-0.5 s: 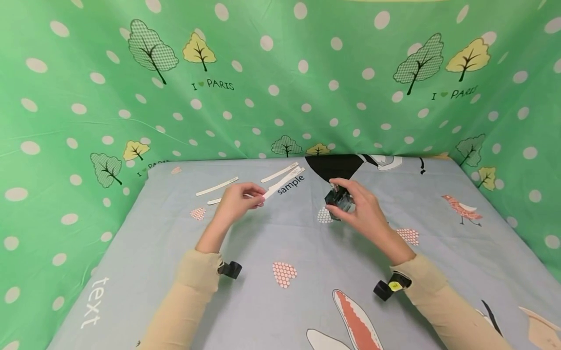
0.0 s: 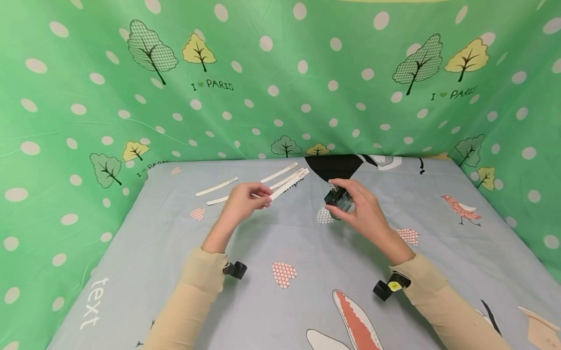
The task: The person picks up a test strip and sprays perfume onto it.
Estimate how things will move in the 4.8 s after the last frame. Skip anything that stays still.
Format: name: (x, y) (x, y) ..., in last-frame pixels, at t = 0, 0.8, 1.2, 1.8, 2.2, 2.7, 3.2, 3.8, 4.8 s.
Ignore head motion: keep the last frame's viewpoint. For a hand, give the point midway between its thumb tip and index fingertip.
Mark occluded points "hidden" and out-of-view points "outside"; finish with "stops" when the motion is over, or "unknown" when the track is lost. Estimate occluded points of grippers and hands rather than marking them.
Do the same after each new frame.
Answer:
left hand: (268, 198) (269, 198) (268, 197) (268, 196) (268, 194) (268, 191) (271, 190) (278, 190) (278, 194)

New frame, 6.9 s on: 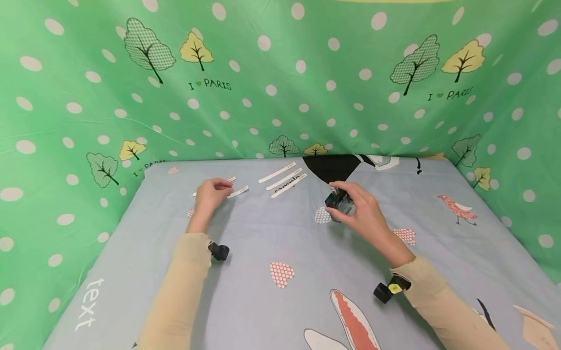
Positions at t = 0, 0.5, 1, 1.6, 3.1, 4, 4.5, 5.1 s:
white paper test strip: (233, 194) (233, 194) (233, 194) (233, 194) (245, 185) (276, 183) (286, 183) (287, 183)
left hand: (227, 188) (216, 189) (207, 192) (203, 197) (222, 196) (252, 194) (261, 194) (263, 193)

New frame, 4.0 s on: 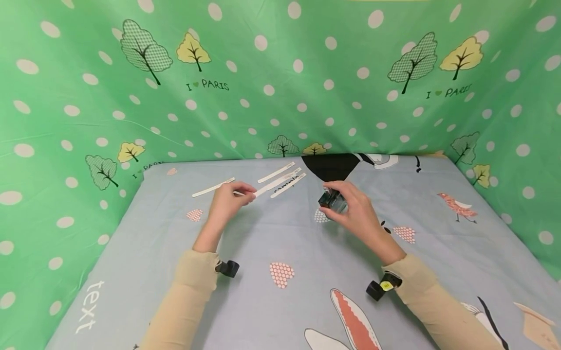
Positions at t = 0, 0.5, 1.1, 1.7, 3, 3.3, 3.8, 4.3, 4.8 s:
white paper test strip: (274, 183) (285, 183) (286, 183) (283, 180) (294, 181) (294, 184) (294, 188) stops
left hand: (250, 195) (260, 194) (261, 193) (261, 192) (276, 193) (278, 195) (279, 197) (271, 197) (264, 195)

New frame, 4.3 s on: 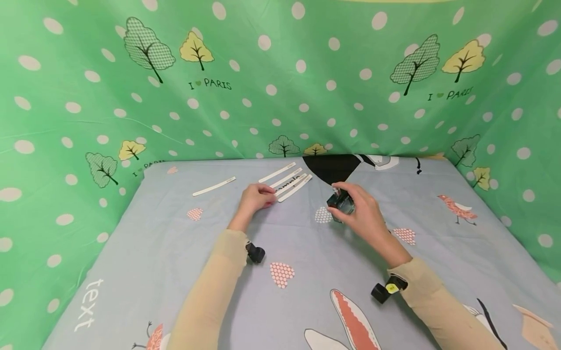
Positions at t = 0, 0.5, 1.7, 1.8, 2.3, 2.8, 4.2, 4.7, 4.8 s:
left hand: (272, 197) (265, 195) (238, 189) (236, 189) (219, 186) (195, 184) (191, 196) (193, 194) (195, 193)

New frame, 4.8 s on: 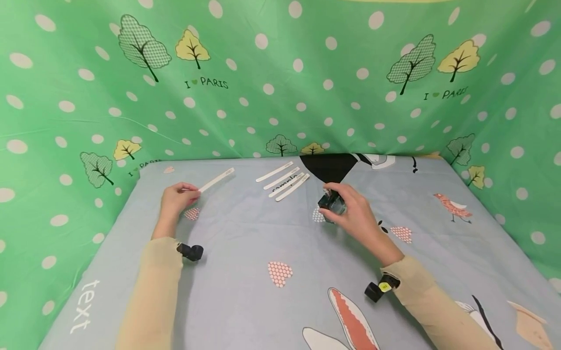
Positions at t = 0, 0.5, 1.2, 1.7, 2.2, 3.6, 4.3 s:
dark glass perfume bottle: (331, 202) (329, 203) (320, 199) (308, 199) (315, 198) hidden (342, 195)
white paper test strip: (216, 181) (236, 178) (265, 183) (277, 183) (276, 180) (286, 179) (301, 188)
left hand: (192, 192) (206, 188) (221, 193) (226, 193) (225, 191) (256, 191) (275, 200)
right hand: (320, 199) (318, 199) (307, 196) (295, 196) (303, 195) unknown

